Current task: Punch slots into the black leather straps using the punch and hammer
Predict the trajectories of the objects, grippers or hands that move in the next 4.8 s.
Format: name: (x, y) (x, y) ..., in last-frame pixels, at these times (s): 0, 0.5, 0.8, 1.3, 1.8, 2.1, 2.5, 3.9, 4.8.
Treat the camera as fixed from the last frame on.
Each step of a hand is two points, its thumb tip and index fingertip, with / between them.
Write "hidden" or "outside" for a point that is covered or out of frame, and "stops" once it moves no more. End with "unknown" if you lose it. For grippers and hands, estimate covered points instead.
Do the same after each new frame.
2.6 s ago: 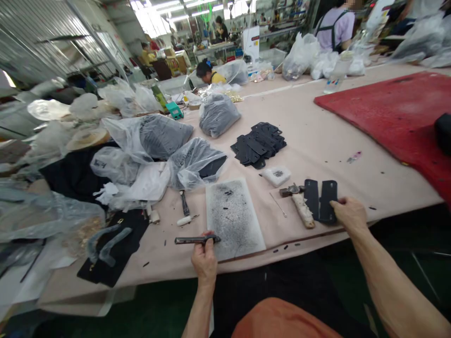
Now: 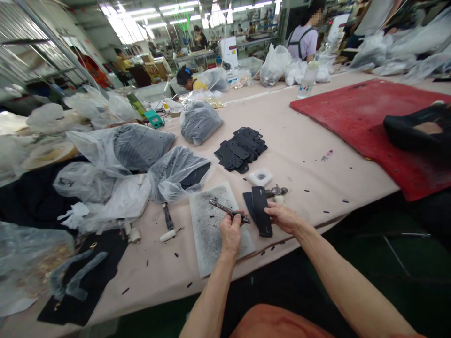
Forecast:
metal slot punch: (229, 210) (238, 205) (247, 202) (251, 200) (206, 217) (213, 215) (218, 209) (225, 209) (229, 206)
black leather strap: (261, 210) (269, 215) (273, 216) (296, 206) (244, 229) (242, 232) (241, 233) stops
black leather strap: (250, 207) (257, 214) (259, 216) stops
left hand: (240, 214)/(241, 213) (248, 206)/(249, 208) (257, 204)/(258, 206) (262, 207)/(262, 207) (219, 218)/(220, 215) (223, 218)/(225, 215) (228, 214)/(230, 211) (232, 211)/(235, 209) (233, 210)/(236, 208)
right hand: (264, 213)/(259, 212) (272, 215)/(272, 217) (280, 215)/(282, 219) (302, 207)/(304, 212) (247, 224)/(250, 226) (244, 229)/(245, 220) (243, 230)/(243, 215) stops

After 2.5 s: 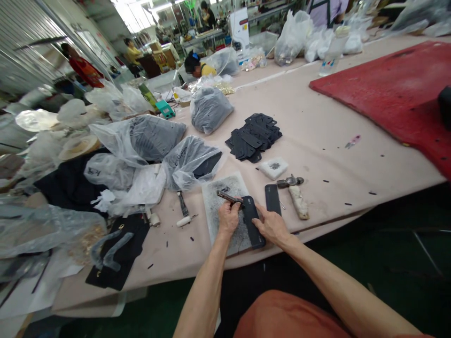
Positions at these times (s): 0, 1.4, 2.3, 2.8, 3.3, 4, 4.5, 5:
metal slot punch: (230, 197) (237, 197) (240, 195) (244, 195) (245, 193) (246, 194) (246, 193) (246, 198)
hammer with wrapped handle: (296, 194) (296, 194) (296, 194) (296, 194) (296, 194) (294, 151) (260, 170) (291, 181)
right hand: (255, 219)/(255, 204) (255, 219)/(254, 206) (255, 220)/(255, 205) (261, 215)/(260, 203) (298, 208)/(300, 204) (290, 182)/(293, 147) (279, 193)/(267, 164) unknown

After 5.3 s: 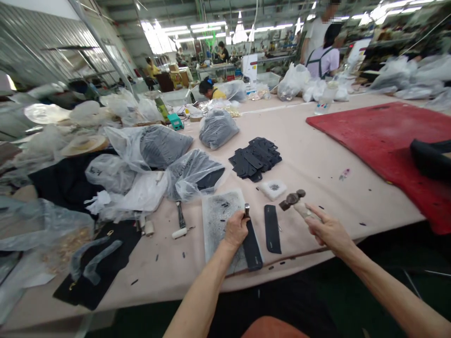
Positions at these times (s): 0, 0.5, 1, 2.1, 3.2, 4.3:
metal slot punch: (247, 212) (244, 212) (229, 211) (236, 220) (240, 222) (249, 219)
hammer with wrapped handle: (301, 208) (315, 217) stops
black leather strap: (252, 245) (250, 243) (252, 240) (243, 212) stops
right hand: (308, 216)/(307, 204) (253, 239)/(257, 233) (253, 237)/(258, 237) (256, 232)/(252, 225) (256, 232)/(252, 222) (312, 226)/(313, 220)

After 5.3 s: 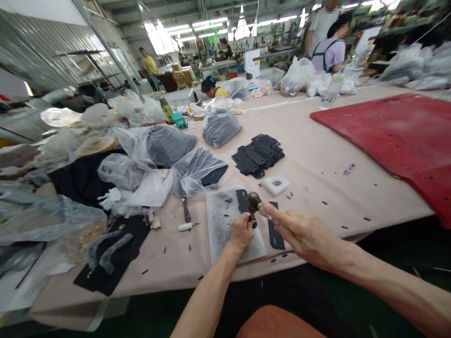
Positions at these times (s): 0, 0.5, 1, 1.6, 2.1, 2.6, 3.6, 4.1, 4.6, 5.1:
metal slot punch: (252, 217) (252, 220) (249, 214) (233, 210) (225, 216) (227, 216) (226, 216) (214, 220) (235, 213) (238, 208)
hammer with wrapped handle: (262, 209) (269, 215) (317, 212) (319, 217) stops
black leather strap: (276, 228) (276, 228) (276, 228) (276, 228) (276, 228) (276, 226) (277, 214) (255, 223) (254, 235) (254, 236)
left hand: (250, 222)/(253, 221) (249, 222)/(253, 221) (250, 221)/(253, 219) (242, 214)/(245, 213) (233, 219)/(235, 218) (234, 220)/(236, 219) (234, 220)/(235, 218) (224, 220)/(225, 220) (241, 218)/(245, 216) (245, 213)/(247, 210)
right hand: (284, 220)/(269, 193) (286, 232)/(273, 208) (317, 219)/(317, 211) (259, 223)/(256, 220) (261, 221)/(260, 222) (270, 201)/(276, 196) (285, 194)/(281, 190) (265, 243)/(271, 243) (264, 231)/(264, 224) (255, 227)/(254, 217)

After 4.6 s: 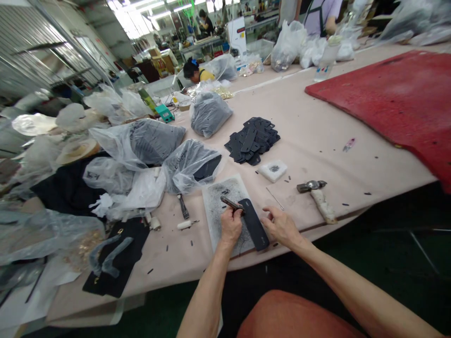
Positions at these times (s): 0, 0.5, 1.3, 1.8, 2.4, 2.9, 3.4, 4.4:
metal slot punch: (233, 205) (235, 200) (238, 200) (244, 198) (246, 196) (245, 198) (246, 197) (243, 198)
hammer with wrapped handle: (319, 199) (319, 199) (319, 199) (315, 194) (304, 175) (265, 151) (342, 100) (320, 194)
right hand: (263, 219)/(263, 213) (254, 216)/(253, 206) (254, 216)/(253, 206) (307, 199)/(315, 189) (301, 189)/(300, 182) (277, 182)/(270, 144) (291, 177)/(324, 111) (254, 219)/(259, 212)

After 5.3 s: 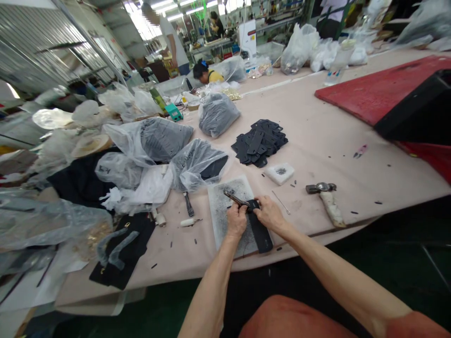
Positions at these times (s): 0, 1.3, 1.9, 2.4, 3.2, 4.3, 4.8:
metal slot punch: (236, 198) (240, 201) (238, 201) (238, 200) (240, 202) (242, 211) (244, 212)
black leather strap: (259, 227) (259, 226) (259, 225) (257, 219) (250, 205) (249, 200) (249, 200)
left hand: (244, 206)/(246, 205) (245, 208)/(248, 205) (245, 206)/(248, 205) (245, 205)/(247, 204) (247, 209)/(251, 207) (250, 213)/(252, 210) (251, 214)/(253, 211)
right hand: (257, 209)/(255, 201) (288, 177)/(287, 177) (264, 238)/(270, 234) (258, 232)/(264, 223) (265, 217)/(261, 209) (259, 220)/(258, 214) (259, 220)/(258, 214)

